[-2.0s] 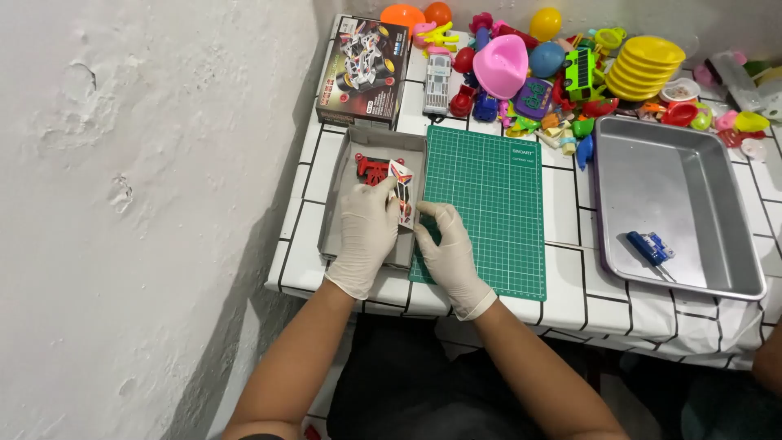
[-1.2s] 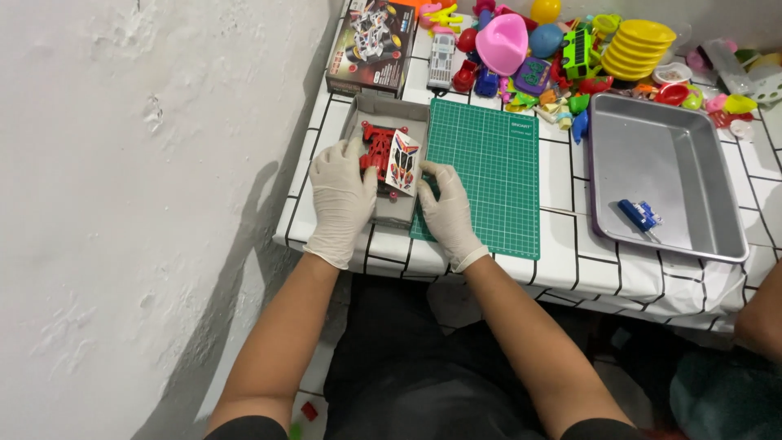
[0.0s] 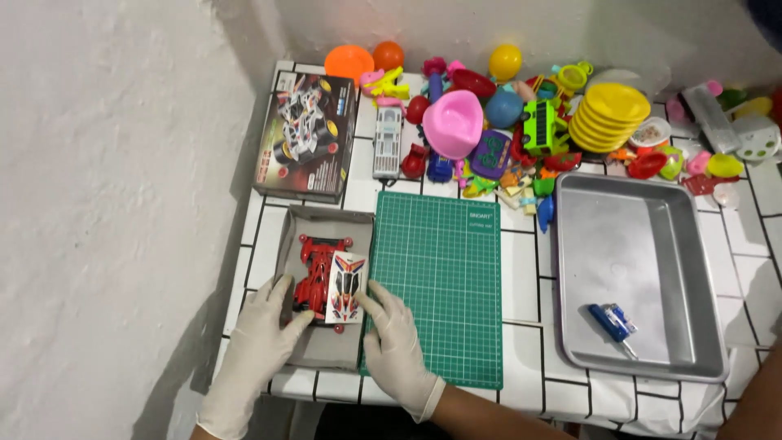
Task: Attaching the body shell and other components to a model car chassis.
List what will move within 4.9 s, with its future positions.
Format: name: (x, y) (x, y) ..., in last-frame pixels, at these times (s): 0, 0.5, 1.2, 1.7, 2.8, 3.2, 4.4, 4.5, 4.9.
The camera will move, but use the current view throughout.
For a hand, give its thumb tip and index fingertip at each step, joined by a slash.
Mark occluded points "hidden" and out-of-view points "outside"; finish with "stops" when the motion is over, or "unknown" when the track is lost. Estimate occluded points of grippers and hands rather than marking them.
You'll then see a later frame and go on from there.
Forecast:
grey cardboard tray with red model car: (324, 287) (318, 281) (467, 303) (688, 349) outside hidden hidden hidden hidden
red and black decal sheet: (346, 287) (344, 284) (495, 311) (731, 367) outside hidden hidden hidden hidden
left hand: (313, 310)/(288, 274) (272, 288)/(266, 272) (411, 297)/(403, 286) (672, 341)/(624, 267) unknown
right hand: (379, 330)/(358, 293) (352, 291)/(375, 312) (515, 338)/(528, 364) (737, 397)/(737, 429) outside unknown

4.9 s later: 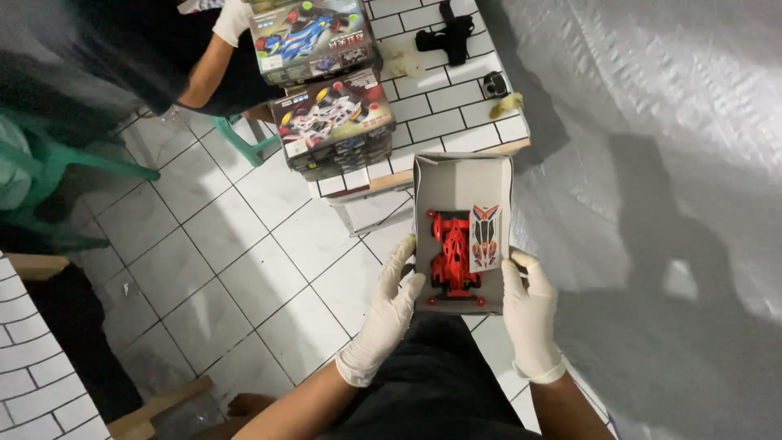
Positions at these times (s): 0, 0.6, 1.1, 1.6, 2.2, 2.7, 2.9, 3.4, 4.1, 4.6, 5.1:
grey cardboard tray with red model car: (462, 233) (452, 113) (449, 111) (444, 110) (444, 110) (444, 110) (444, 110) hidden hidden hidden hidden
red and black decal sheet: (484, 237) (468, 110) (462, 109) (456, 108) (456, 108) (456, 108) (456, 108) hidden hidden hidden hidden
printed model car box lid: (332, 112) (332, 112) (332, 112) (332, 112) (331, 113) (279, 203) (259, 284) outside outside outside outside
left hand: (419, 276)/(410, 241) (441, 135)/(422, 131) (439, 121)/(423, 121) (323, 117)/(277, 100) (294, 150)/(281, 146) (254, 256)/(231, 250) (245, 346)/(226, 347) outside outside outside outside
right hand: (508, 266)/(509, 256) (485, 122)/(484, 122) (482, 124)/(478, 119) (410, 103)/(415, 84) (376, 111)/(386, 101) (338, 187)/(339, 166) (314, 254)/(309, 232) outside outside outside outside

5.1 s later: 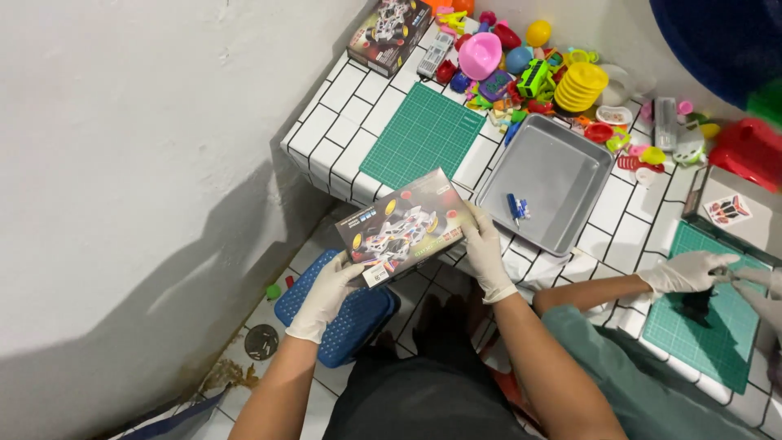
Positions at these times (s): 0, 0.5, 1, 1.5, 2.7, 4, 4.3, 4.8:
printed model car box lid: (406, 227) (392, 143) (370, 122) (361, 108) (359, 103) stops
left hand: (368, 265)/(357, 248) (381, 179)/(362, 178) (353, 144)/(327, 139) (323, 124)/(322, 113) (332, 118)/(322, 105) (314, 105)/(317, 97) (321, 106)/(320, 99) (320, 101)/(319, 94)
right hand: (461, 221)/(463, 201) (420, 157)/(442, 145) (381, 140)/(403, 132) (367, 121)/(389, 114) (441, 189)/(440, 173) (413, 216)/(415, 219) (414, 215)/(414, 218) (404, 234)/(404, 236)

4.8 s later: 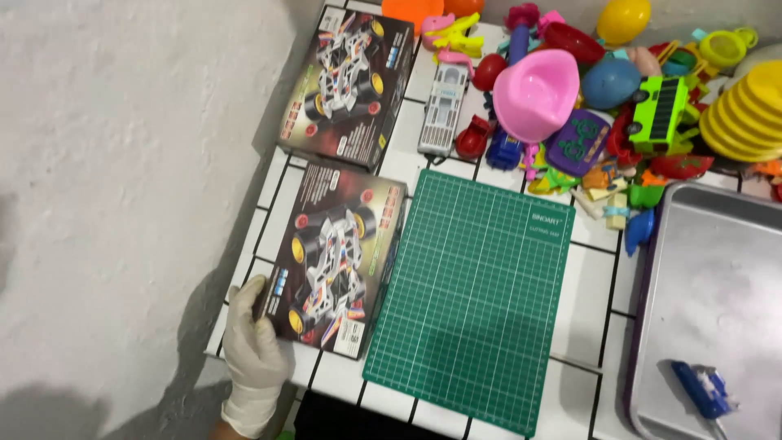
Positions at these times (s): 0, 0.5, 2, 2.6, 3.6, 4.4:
printed model car box lid: (332, 258) (332, 258) (340, 270) (338, 266) (266, 256) (259, 274)
grey cardboard box bottom: hidden hidden hidden (342, 366) (482, 327) outside
black model car chassis: hidden hidden hidden hidden (448, 310) (753, 324)
blue car body shell: hidden hidden hidden hidden (500, 378) (770, 391)
white-backed decal sheet: hidden hidden hidden hidden (499, 324) outside
left hand: (261, 322)/(259, 285) (270, 330)/(265, 297) (312, 356)/(290, 303) (308, 369)/(273, 312) (240, 375)/(237, 319) (257, 369)/(166, 359)
right hand: (447, 355)/(447, 353) (454, 424)/(436, 398) (354, 393)/(391, 323) (366, 370)/(390, 318) (573, 426)/(555, 363) outside

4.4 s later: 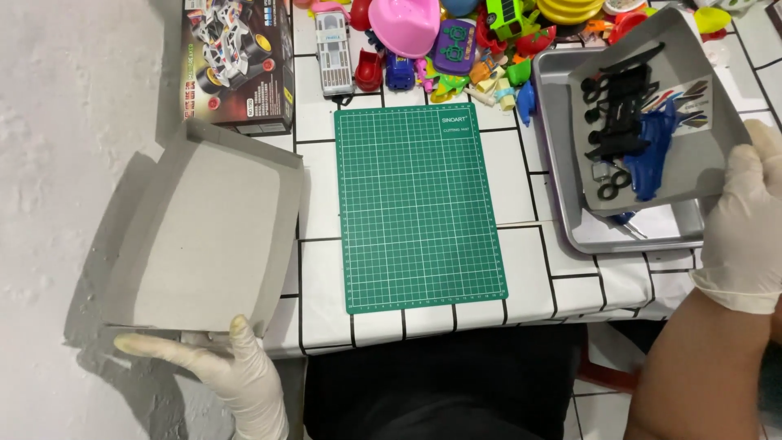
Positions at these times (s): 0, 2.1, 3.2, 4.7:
printed model car box lid: (202, 238) (264, 230) (263, 232) (251, 222)
grey cardboard box bottom: (660, 112) hidden (270, 223) (252, 218)
black model car chassis: (623, 104) hidden (548, 96) (548, 96)
blue car body shell: (653, 149) hidden (593, 186) (593, 186)
white-backed decal sheet: (682, 106) hidden (589, 128) (589, 128)
left hand: (232, 321)/(126, 344) (270, 316)/(266, 309) (244, 318)/(207, 270) (207, 296)/(206, 278)

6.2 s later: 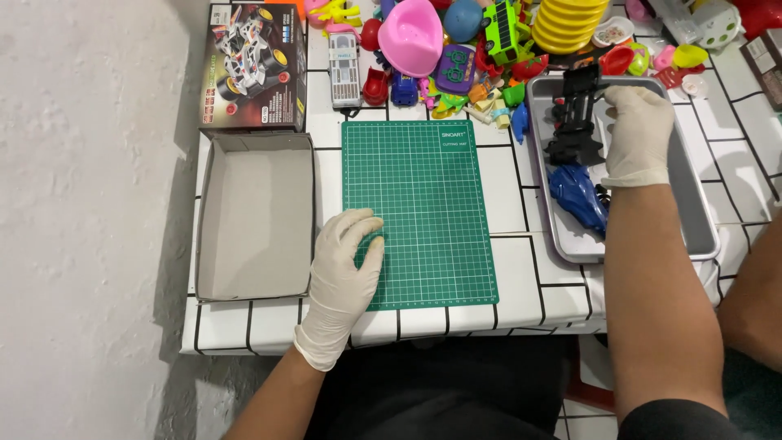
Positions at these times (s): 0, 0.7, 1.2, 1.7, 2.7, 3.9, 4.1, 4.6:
black model car chassis: (577, 116) (502, 173) (440, 199) (410, 194) stops
left hand: (378, 237)/(382, 223) (461, 202)/(461, 187) (419, 183)/(424, 168) (418, 224)/(402, 177) (416, 242)/(402, 181) (410, 246)/(400, 187) (410, 245)/(399, 188) (415, 250)/(396, 175)
right hand: (608, 91)/(616, 98) (508, 205)/(505, 200) (473, 199)/(476, 168) (430, 201)/(427, 194) (435, 217)/(430, 196) (426, 209)/(426, 198) (426, 210)/(426, 199) (440, 215)/(437, 193)

